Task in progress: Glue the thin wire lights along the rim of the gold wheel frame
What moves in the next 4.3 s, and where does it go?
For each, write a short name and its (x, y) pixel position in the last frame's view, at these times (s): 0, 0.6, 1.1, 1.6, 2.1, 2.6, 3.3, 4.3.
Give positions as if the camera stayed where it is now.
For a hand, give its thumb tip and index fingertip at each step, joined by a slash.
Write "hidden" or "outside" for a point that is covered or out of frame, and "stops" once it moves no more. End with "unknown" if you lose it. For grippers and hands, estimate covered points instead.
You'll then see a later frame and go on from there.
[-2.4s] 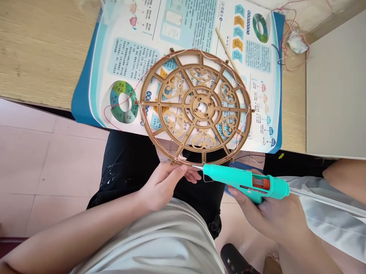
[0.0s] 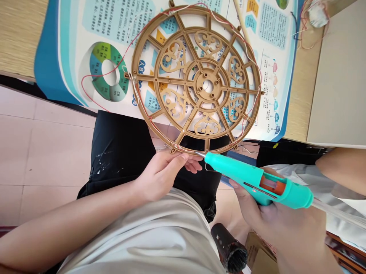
gold wheel frame with wire lights: (206, 85) (205, 87) (198, 92) (222, 78) (222, 78) (222, 78) (222, 78) (207, 47)
teal hot glue gun: (261, 182) (273, 186) outside (333, 53) (344, 59) (317, 23) (316, 18) (316, 18)
thin wooden stick: (242, 21) (242, 21) (242, 21) (242, 21) (242, 23) outside hidden (253, 123)
right hand: (234, 176)/(242, 188) (247, 179)/(261, 197) (348, 71)/(334, 91) (322, 60)/(324, 59) (353, 65)/(334, 84) (329, 32)/(323, 54) outside/(343, 85) (228, 121)/(241, 100)

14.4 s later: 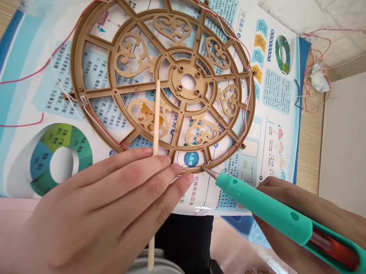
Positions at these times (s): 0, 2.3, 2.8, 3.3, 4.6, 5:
gold wheel frame with wire lights: (188, 81) (188, 90) (188, 89) (226, 51) hidden hidden
teal hot glue gun: (283, 217) hidden (287, 212) hidden (323, 68) (323, 62)
thin wooden stick: (154, 174) (155, 171) (155, 171) (154, 185) hidden hidden
left hand: (145, 221)/(188, 183) (146, 220)/(189, 186) (144, 224)/(187, 191) (138, 200)/(188, 191) unknown

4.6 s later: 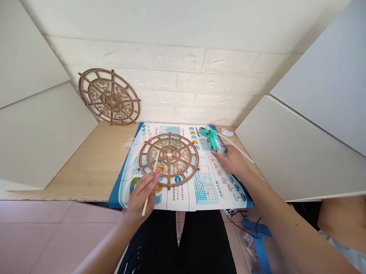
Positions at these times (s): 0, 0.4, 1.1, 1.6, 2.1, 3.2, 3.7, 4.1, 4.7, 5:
gold wheel frame with wire lights: (169, 155) (167, 157) (164, 156) (160, 158) (159, 159) stops
thin wooden stick: (151, 183) (201, 206) (196, 172) (190, 171) (191, 173) (189, 171) (190, 172) (189, 171) stops
left hand: (153, 185)/(161, 174) (206, 255)/(221, 255) (177, 180)/(176, 177) (174, 181)/(174, 176) (172, 181)/(174, 175) (173, 181)/(174, 177) stops
right hand: (215, 150)/(221, 147) (202, 215)/(193, 197) (187, 178)/(183, 176) (182, 178)/(177, 176) (182, 181)/(179, 178) (186, 175)/(181, 174) (185, 175)/(181, 175) (184, 176)/(180, 175) (182, 177)/(178, 176) (180, 179)/(178, 180)

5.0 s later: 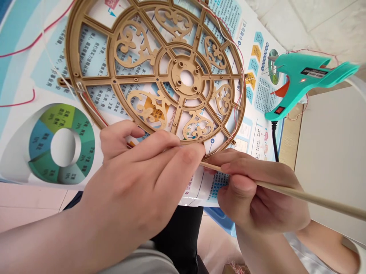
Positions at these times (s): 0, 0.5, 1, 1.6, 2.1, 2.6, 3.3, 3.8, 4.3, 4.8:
thin wooden stick: (286, 190) (290, 190) (287, 184) (290, 196) (290, 188) (289, 180) (289, 171) (290, 179) (292, 180) (293, 182)
left hand: (185, 158)/(195, 157) (184, 159)/(195, 157) (186, 159)/(194, 153) (184, 158)/(193, 151) (182, 159)/(194, 151) (182, 158)/(192, 151) (183, 159)/(193, 149) (179, 157)/(194, 148) (180, 158)/(192, 150) (179, 157)/(193, 153)
right hand: (225, 180)/(212, 175) (221, 176)/(208, 171) (223, 173)/(210, 168) (226, 182)/(212, 175) (228, 175)/(220, 167) unknown

